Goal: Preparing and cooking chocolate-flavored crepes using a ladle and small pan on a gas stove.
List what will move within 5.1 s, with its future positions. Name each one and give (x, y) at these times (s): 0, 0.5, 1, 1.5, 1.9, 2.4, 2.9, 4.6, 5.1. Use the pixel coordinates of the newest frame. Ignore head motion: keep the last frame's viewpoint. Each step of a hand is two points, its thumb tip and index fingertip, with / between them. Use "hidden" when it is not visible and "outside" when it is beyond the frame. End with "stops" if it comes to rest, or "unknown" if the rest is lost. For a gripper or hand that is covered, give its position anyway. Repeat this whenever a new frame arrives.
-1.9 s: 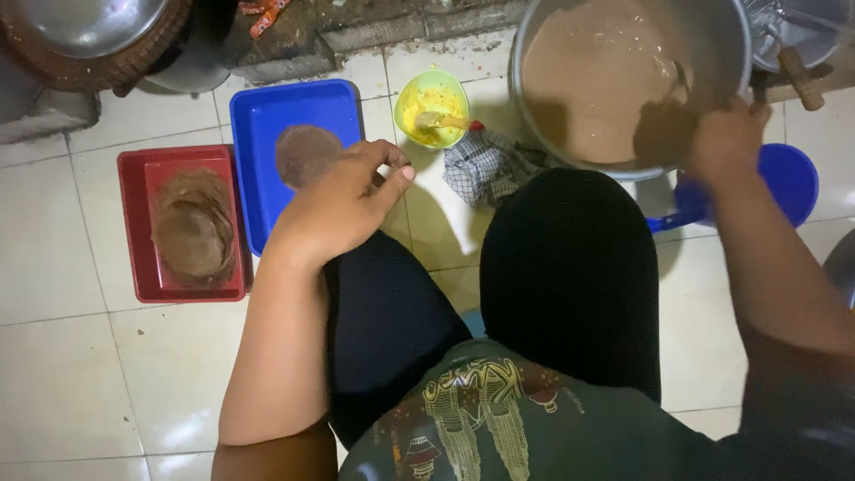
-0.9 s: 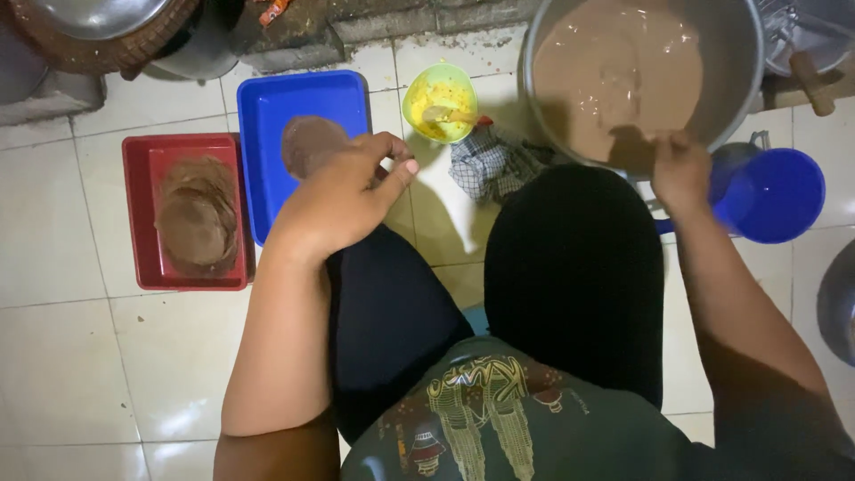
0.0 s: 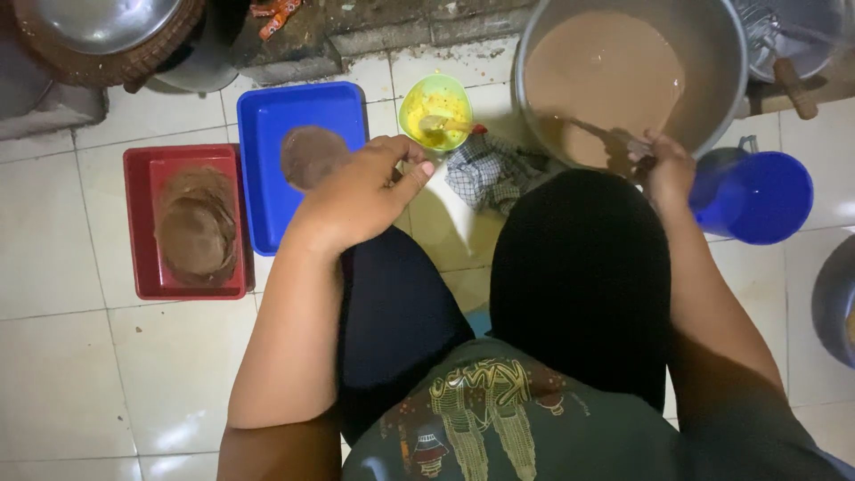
long metal ladle: (604, 135) (647, 103) (663, 91) (633, 126) (628, 132) (620, 138) (638, 162) (586, 160) (586, 160)
left hand: (427, 168)/(419, 160) (427, 161)/(417, 155) (426, 162)/(416, 159) (422, 161)/(414, 157) (422, 162)/(415, 158) (417, 169)/(410, 163) (414, 172)/(405, 166) (527, 240)/(521, 228) (504, 217)/(492, 182)
right hand: (659, 137)/(644, 133) (723, 119)/(709, 114) (708, 137)/(694, 129) (622, 186)/(616, 164) (623, 202)/(619, 177) (618, 184)/(626, 162) (688, 158)/(683, 153) unknown

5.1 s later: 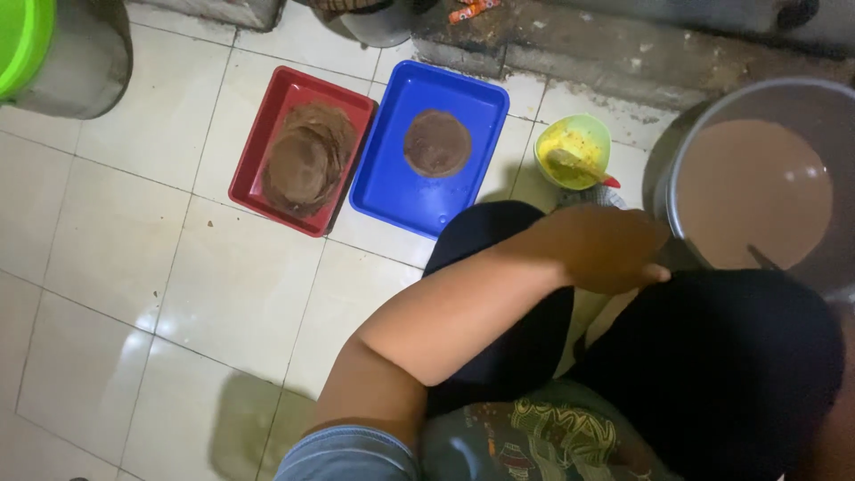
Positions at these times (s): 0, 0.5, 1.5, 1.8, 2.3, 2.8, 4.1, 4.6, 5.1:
small black frying pan with blue handle: hidden hidden hidden hidden hidden hidden outside (517, 17) (462, 89)
chocolate crepe: (437, 143) (437, 143) (448, 146) (444, 141) (417, 135) (295, 134) (318, 142) stops
left hand: (663, 280)/(655, 245) (414, 182)/(419, 185) (433, 174)/(426, 177) (432, 167)/(425, 170) (405, 160)/(405, 163) (297, 184)/(294, 185) (548, 276)/(577, 230) (592, 279)/(602, 251) (602, 304)/(605, 282)

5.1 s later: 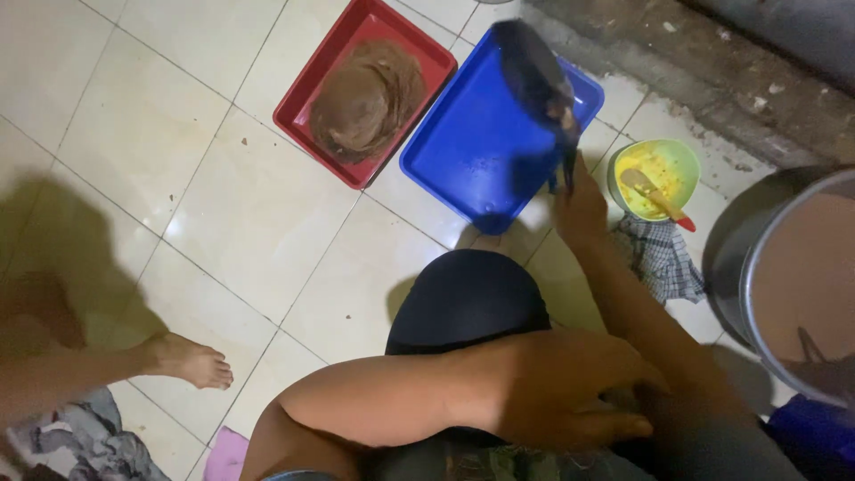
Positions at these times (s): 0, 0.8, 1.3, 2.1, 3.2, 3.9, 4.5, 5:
small black frying pan with blue handle: (537, 80) (503, 96) (504, 111) outside (588, 30) (640, 39) (661, 40) (663, 42)
butter spatula with red-tipped handle: (656, 198) (656, 198) (656, 198) (656, 198) (702, 138) (628, 90) (749, 55) (791, 42)
left hand: (641, 435)/(649, 398) (642, 433)/(655, 396) (643, 441)/(657, 399) (562, 105)/(570, 130) (521, 153)/(514, 144) (547, 167)/(536, 162) (554, 167)/(543, 157) (553, 169)/(543, 157)
right hand: (563, 183)/(577, 147) (562, 178)/(571, 140) (563, 183)/(564, 149) (552, 125)/(548, 119) (704, 165)/(693, 152) (654, 134)/(640, 107) (725, 119)/(728, 79) (750, 88)/(758, 44)

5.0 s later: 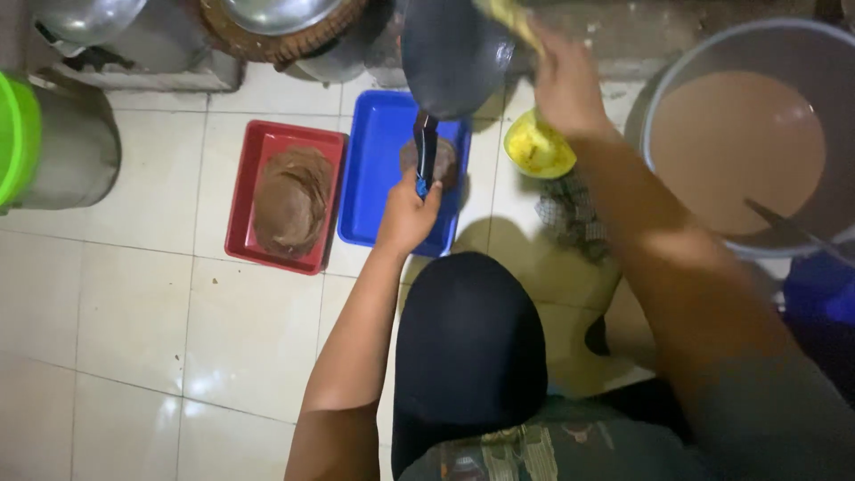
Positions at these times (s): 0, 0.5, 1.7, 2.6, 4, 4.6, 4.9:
long metal ladle: (791, 227) (791, 227) (779, 152) (785, 173) (854, 201) outside outside
small black frying pan with blue handle: (456, 56) (435, 53) (605, 49) (621, 81) (628, 93) (622, 91) (674, 107)
butter spatula with red-tipped handle: (516, 19) (539, 150) (579, 172) stops
left hand: (437, 186)/(427, 180) (414, 175)/(400, 164) (561, 174)/(552, 188) (584, 187)/(570, 196) (580, 196)/(559, 189) (582, 191)/(561, 194) (608, 207)/(597, 218)
right hand: (538, 53)/(524, 22) (560, 168)/(552, 155) (796, 171)/(771, 168) (770, 202)/(775, 197) outside outside outside

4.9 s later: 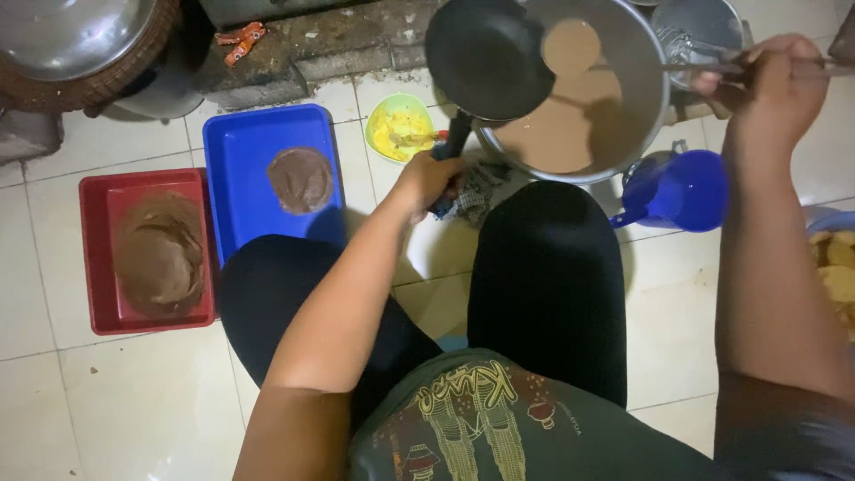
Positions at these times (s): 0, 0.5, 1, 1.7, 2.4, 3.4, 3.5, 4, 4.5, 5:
long metal ladle: (668, 67) (605, 49) (608, 36) outside (667, 121) (647, 129) (645, 132) (648, 134) (647, 138) (643, 145)
small black frying pan with blue handle: (489, 60) (505, 63) (498, 61) (482, 25) (467, 96) (437, 75) (440, 93) (468, 27) (454, 16) (436, 93)
left hand: (464, 161)/(458, 174) (480, 162)/(474, 176) (471, 161)/(462, 169) (461, 164)/(448, 165) (432, 181)/(420, 191) (416, 178)/(411, 189) (415, 181)/(408, 193) (455, 181)/(444, 183) (432, 164)/(418, 161) (412, 176)/(405, 188)
right hand: (773, 56)/(754, 68) (677, 21)/(666, 35) (665, 31)/(662, 47) (818, 5)/outside (743, 124)/(741, 122) (715, 135)/(714, 132) (713, 137)/(711, 134) (712, 139)/(708, 138) (707, 145)/(704, 144) (702, 150)/(699, 148)

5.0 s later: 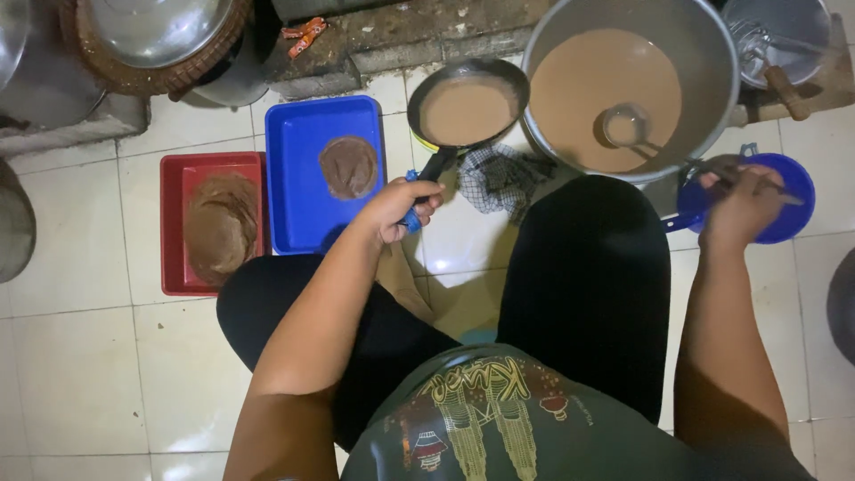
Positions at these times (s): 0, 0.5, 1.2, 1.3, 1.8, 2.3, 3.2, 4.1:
long metal ladle: (687, 160) (682, 165) (684, 156) (681, 161) (680, 159) (672, 153) (675, 168) (690, 142)
small black frying pan with blue handle: (466, 107) (460, 79) (468, 13) outside (445, 43) outside outside outside
left hand: (440, 186)/(433, 198) (427, 197)/(418, 193) (457, 170)/(443, 162) (463, 160)/(450, 155) (426, 181)/(420, 184) outside outside outside
right hand: (754, 166)/(751, 164) (748, 176)/(746, 174) (750, 178)/(753, 178) (743, 182)/(743, 181) (742, 184)/(741, 184) (733, 192)/(731, 186) (733, 200)/(736, 203) (762, 157)/(755, 162)

